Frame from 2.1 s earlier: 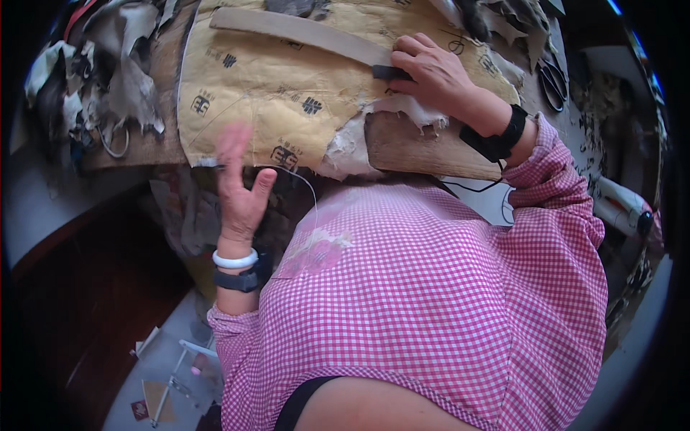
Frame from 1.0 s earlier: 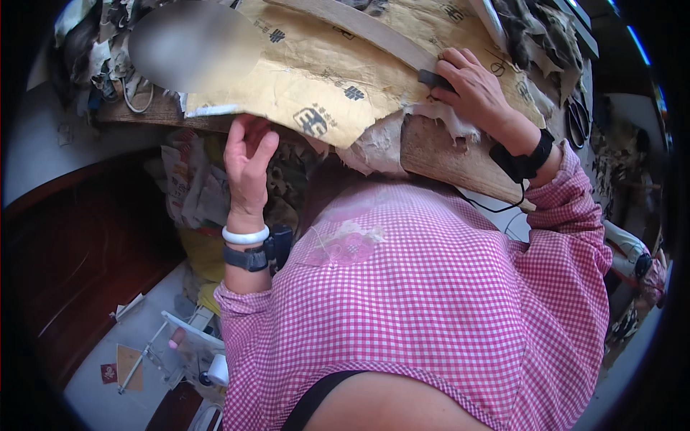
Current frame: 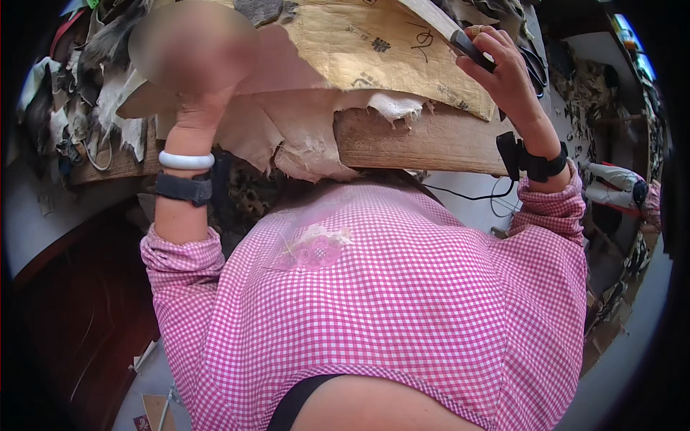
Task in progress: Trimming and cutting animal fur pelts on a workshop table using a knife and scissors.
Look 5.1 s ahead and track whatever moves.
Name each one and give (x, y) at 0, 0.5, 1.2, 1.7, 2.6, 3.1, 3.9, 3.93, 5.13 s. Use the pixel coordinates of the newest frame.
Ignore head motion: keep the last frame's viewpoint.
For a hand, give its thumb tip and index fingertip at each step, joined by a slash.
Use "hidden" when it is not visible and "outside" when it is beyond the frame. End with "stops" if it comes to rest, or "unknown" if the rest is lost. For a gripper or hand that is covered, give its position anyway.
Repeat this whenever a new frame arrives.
yellow printed sheet with white underside: (350, 45) (359, 34) (341, 43) (315, 4) (282, 2) stops
long flat wooden stick: (426, 11) (453, 13) (453, 0) outside (386, 4) (418, 30) stops
dark flared metal knife: (472, 50) (488, 48) (499, 50) (535, 76) (450, 42) (403, 80) (427, 86) stops
large fur pelt with cream hide: (302, 124) (302, 124) (302, 124) (302, 124) (302, 124) (279, 82) (248, 90) (249, 82) (267, 57)
left hand: (238, 50)/(233, 39) (224, 39)/(215, 30) (219, 38)/(217, 30) (195, 10)/(183, 2) (259, 167)/(260, 128) (240, 128)/(241, 116) (235, 91)/(242, 87) (233, 86)/(241, 82) (238, 37)/(245, 29)
right hand: (459, 61)/(468, 46) (473, 57)/(488, 44) (484, 56)/(497, 48) (513, 77)/(527, 73) (448, 55)/(452, 34) (406, 93)/(405, 68) (341, 101)/(333, 86) (343, 84)/(335, 70) (383, 47)/(383, 56)

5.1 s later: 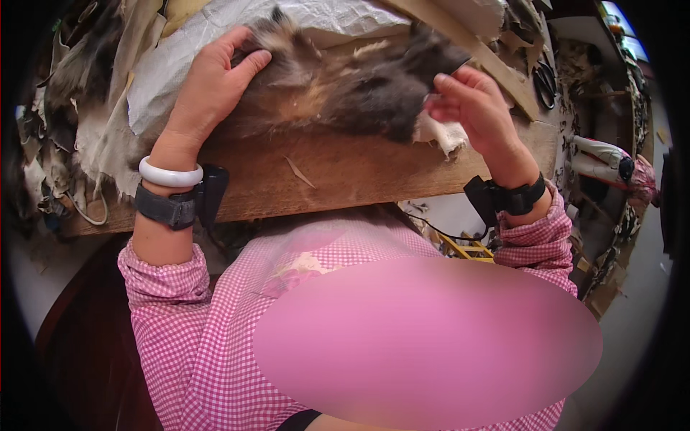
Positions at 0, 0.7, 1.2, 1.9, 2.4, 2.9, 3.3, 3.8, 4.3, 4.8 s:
large fur pelt with cream hide: (329, 92) (351, 98) (357, 101) (343, 95) (330, 91) (328, 102) (324, 105) (327, 99) (344, 81) (397, 84)
black-handled scissors with rusty blades: (541, 71) (536, 71) (532, 71) (597, 85) (383, 25) (385, 36) (386, 32) (386, 37) (432, 27) (538, 76)
left hand: (269, 54)/(272, 42) (252, 75)/(245, 70) (260, 78)/(257, 67) (267, 62)/(278, 46) (270, 56)/(273, 51) (270, 53)/(272, 47) (267, 55)/(269, 46) (268, 56)/(269, 49) (253, 93)/(247, 84) (277, 144)/(276, 137)
right hand: (439, 75)/(436, 83) (527, 82)/(524, 74) (540, 86)/(540, 66) (586, 110)/(594, 74) (424, 40)/outside (419, 54)/(397, 6) (423, 59)/(412, 8) (435, 69)/(389, 15) (473, 46)/outside (537, 90)/(548, 86)

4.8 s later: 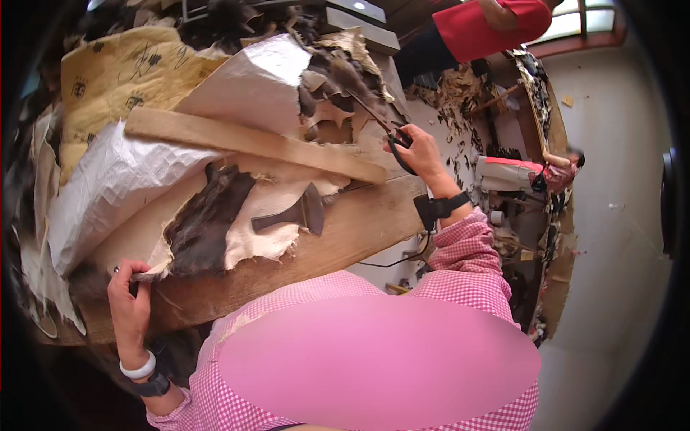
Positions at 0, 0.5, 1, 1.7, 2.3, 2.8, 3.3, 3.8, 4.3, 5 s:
yellow printed sheet with white underside: (183, 119) (183, 119) (146, 145) (154, 139) (160, 180) (168, 178) (193, 163) (186, 166) stops
long flat wooden stick: (259, 142) (259, 142) (259, 142) (265, 48) (163, 59) (180, 88) (211, 85) stops
large fur pelt with cream hide: (205, 221) (206, 220) (242, 244) (242, 244) (242, 244) (242, 244) (242, 244) (242, 244) (242, 244) hidden
black-handled scissors with rusty blades: (388, 129) (399, 156) hidden hidden hidden hidden (400, 154) (389, 149) hidden hidden
dark fur scrap: hidden hidden hidden hidden hidden hidden (356, 83) (356, 83) (354, 79) outside
small fur offcut: (345, 78) hidden hidden hidden hidden hidden (373, 108) (365, 109) hidden hidden
left hand: (146, 279)/(143, 275) (154, 294)/(145, 280) (85, 201)/(73, 186) (97, 170)/(82, 151) (114, 271)/(101, 252) (106, 292)/(104, 285) (97, 282)/(93, 249) (127, 292)/(121, 263) (191, 305)/(173, 252) (189, 274)/(184, 231)
right hand: (384, 148)/(400, 137) (400, 167)/(410, 158) (330, 150)/(332, 132) (305, 111)/(314, 82) (231, 78)/(222, 42) (231, 97)/(228, 66) (412, 161)/(420, 160) (386, 170)/(396, 161) (344, 124)/(348, 107) (337, 6)/outside

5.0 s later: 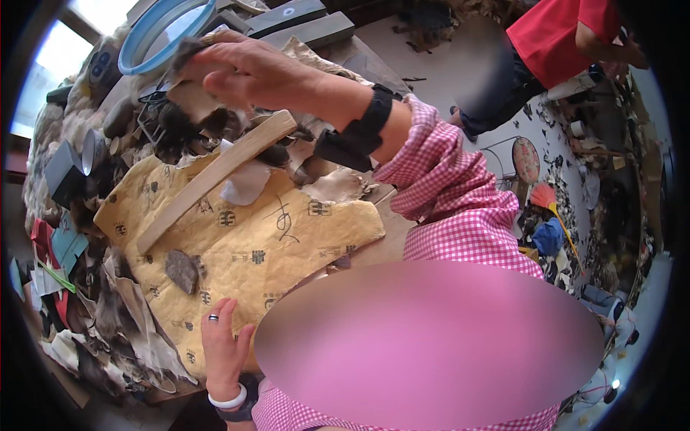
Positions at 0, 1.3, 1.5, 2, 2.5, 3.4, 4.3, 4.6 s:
dark fur scrap: (194, 75) (179, 122) stops
ragged tan and brown pelt scrap: (318, 59) (318, 59) (318, 59) (318, 59) (259, 76) (283, 62) stops
right hand: (207, 85)/(193, 68) (207, 144)/(212, 127) (227, 150)/(230, 138) (236, 132)/(236, 122) (254, 59)/(255, 54) (227, 132)/(225, 120) (215, 132)/(223, 122) (216, 103)/(223, 97)

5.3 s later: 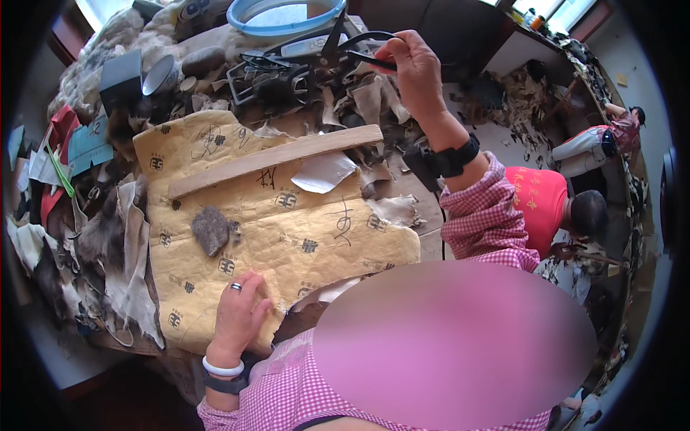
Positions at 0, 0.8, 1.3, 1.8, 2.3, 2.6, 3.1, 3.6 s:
black-handled scissors with rusty blades: hidden (474, 214) (457, 200) (445, 172) (257, 201) (254, 204) (236, 240) (236, 240)
black scissors with dark blades: (339, 50) (218, 278) (152, 313) (154, 329) (164, 349) (166, 344) (191, 311) (287, 227)
small fur offcut: hidden (428, 171) (428, 171) (422, 123) (221, 185) (215, 186) (192, 236) (192, 236)
left hand: (266, 303)/(260, 278) (221, 285)/(243, 271) (156, 317)/(167, 303) (158, 331)/(167, 321) (168, 353)/(179, 342) (172, 347)/(183, 339) (197, 322)/(212, 311) (176, 338)/(166, 330)
right hand: (389, 39)/(383, 45) (312, 258)/(305, 257) (468, 209)/(473, 195) (460, 192)/(468, 177) (290, 202)/(295, 185) (292, 200)/(289, 189) (248, 338)/(225, 302) (323, 264)/(313, 244)

